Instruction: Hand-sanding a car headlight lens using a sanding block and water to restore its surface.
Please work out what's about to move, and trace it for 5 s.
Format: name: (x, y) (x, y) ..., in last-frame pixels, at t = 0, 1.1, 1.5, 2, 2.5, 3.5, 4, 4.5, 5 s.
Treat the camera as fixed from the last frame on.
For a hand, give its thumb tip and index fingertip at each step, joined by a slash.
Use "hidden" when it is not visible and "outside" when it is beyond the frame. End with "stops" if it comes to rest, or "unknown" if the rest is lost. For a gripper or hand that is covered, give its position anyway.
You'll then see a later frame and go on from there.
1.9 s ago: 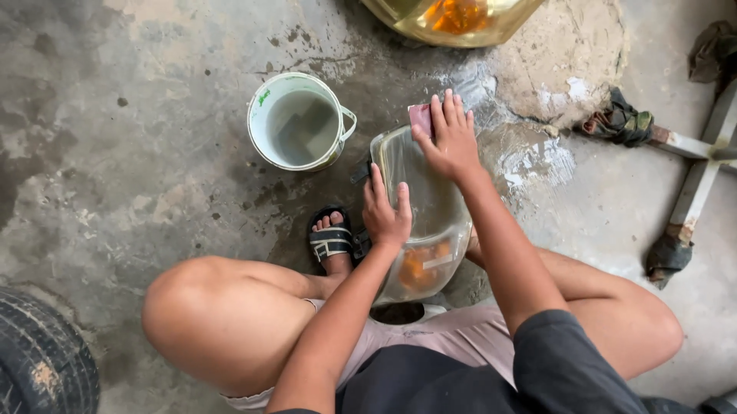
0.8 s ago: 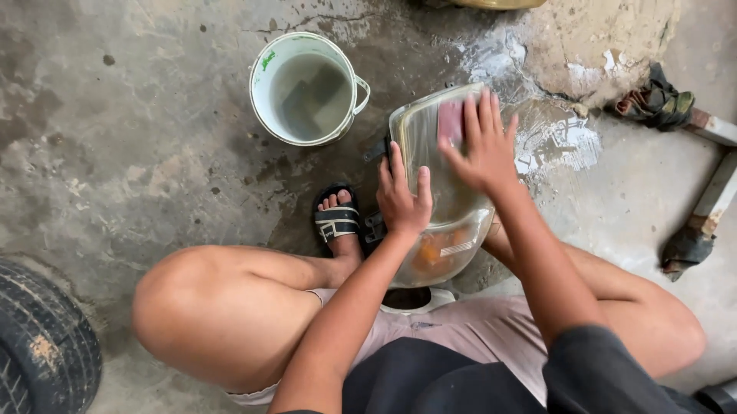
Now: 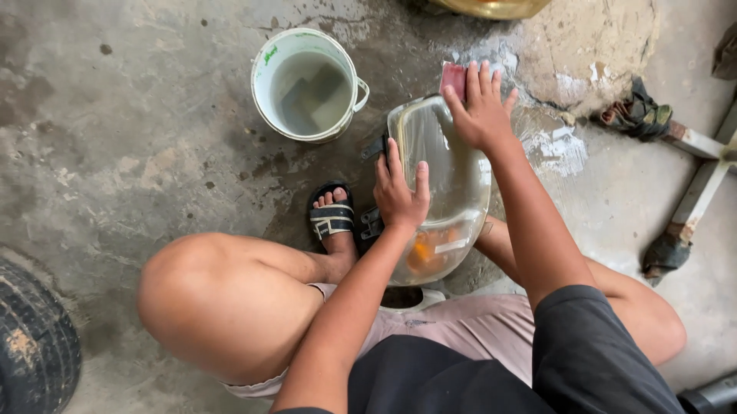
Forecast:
red sanding block: (456, 82) (467, 95) (473, 127) (476, 174) (467, 126) (476, 206) (471, 102) (468, 193) (465, 62)
clear car headlight with amber indicator: (439, 187) (440, 190) (440, 182) (438, 182) (439, 181) (443, 171) (445, 179) (441, 172) (439, 173)
right hand: (444, 91)/(472, 64) (466, 80)/(492, 66) (477, 106)/(497, 85) (481, 151)/(490, 123) (476, 109)/(483, 85) (480, 194)/(494, 164) (483, 99)/(490, 71) (475, 201)/(485, 171) (468, 84)/(477, 61)

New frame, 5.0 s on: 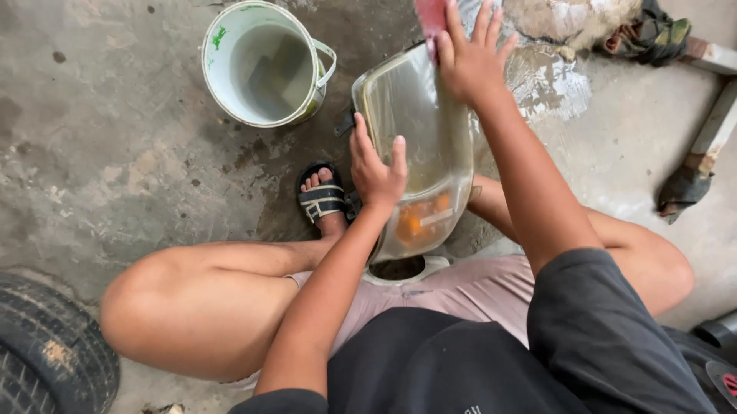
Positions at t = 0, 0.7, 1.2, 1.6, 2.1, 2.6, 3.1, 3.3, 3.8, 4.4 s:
red sanding block: (433, 18) (435, 37) (440, 170) (418, 44) (439, 153) hidden hidden hidden hidden hidden
clear car headlight with amber indicator: (416, 153) (417, 154) (414, 154) (414, 166) (413, 158) (419, 171) (418, 153) (415, 146) (418, 150) (417, 154)
left hand: (402, 145)/(359, 120) (400, 143)/(358, 119) (402, 143)/(359, 117) (397, 138)/(356, 115) (400, 126)/(360, 103) (352, 79)/(330, 70) (300, 67)/(291, 73) (299, 73)/(295, 80) (342, 22)/(358, 48) (437, 93)/(421, 63)
right hand: (439, 45)/(449, 15) (440, 52)/(453, 27) (441, 179)/(455, 143) (420, 47)/(439, 20) (432, 170)/(457, 132) (408, 168)/(431, 122) (401, 158)/(427, 111) (399, 156)/(424, 108) (400, 153)/(425, 107) (412, 156)/(428, 105)

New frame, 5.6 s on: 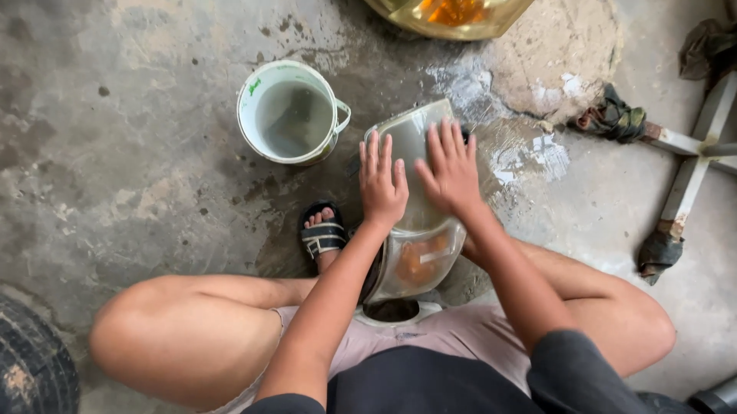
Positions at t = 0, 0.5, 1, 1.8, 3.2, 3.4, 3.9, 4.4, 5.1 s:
right hand: (416, 161)/(431, 124) (407, 198)/(431, 150) (410, 98)/(432, 72) (422, 99)/(440, 71) (419, 231)/(438, 182) (424, 188)/(436, 146) (416, 186)/(430, 137) (424, 136)/(434, 98) (413, 206)/(431, 162)

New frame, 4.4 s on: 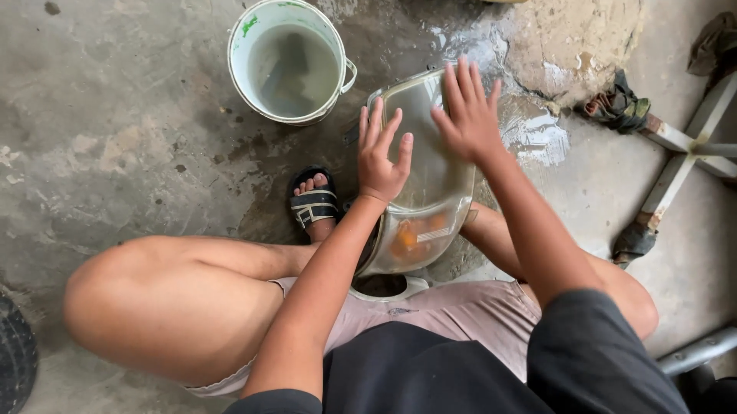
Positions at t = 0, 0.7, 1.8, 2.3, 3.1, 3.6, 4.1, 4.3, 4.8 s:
clear car headlight with amber indicator: (421, 173) (414, 173) (412, 185) (429, 182) (428, 177) (427, 179) (432, 173) (434, 174) (437, 176)
left hand: (410, 138)/(402, 112) (410, 143)/(398, 114) (389, 139)/(384, 109) (394, 140)/(383, 112) (384, 138)/(385, 112) (384, 133)/(388, 113) (386, 134)/(389, 116) (390, 135)/(390, 120) (379, 140)/(397, 123)
right hand: (436, 109)/(450, 67) (417, 186)/(440, 140) (403, 91)/(428, 56) (402, 245)/(425, 196) (392, 220)/(411, 173) (370, 101)/(394, 66) (389, 228)/(405, 184) (378, 128)/(396, 88) (376, 253)/(396, 208)

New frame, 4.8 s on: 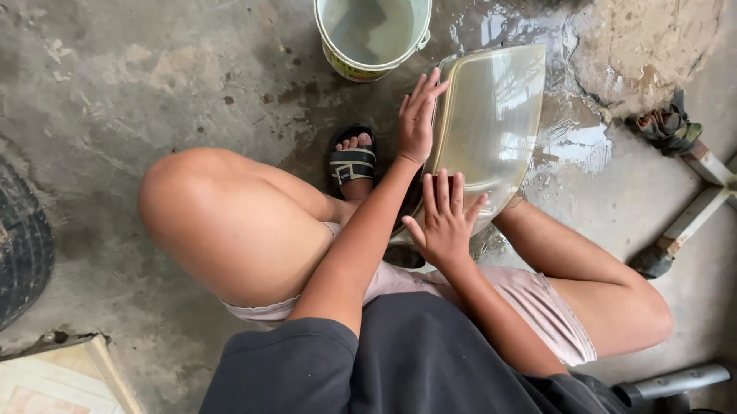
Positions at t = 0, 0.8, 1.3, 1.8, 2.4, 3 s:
right hand: (404, 210)/(434, 169) (438, 166)/(464, 127) (421, 153)/(444, 110) (426, 77)/(455, 44) (406, 205)/(426, 165) (433, 114)/(456, 77)

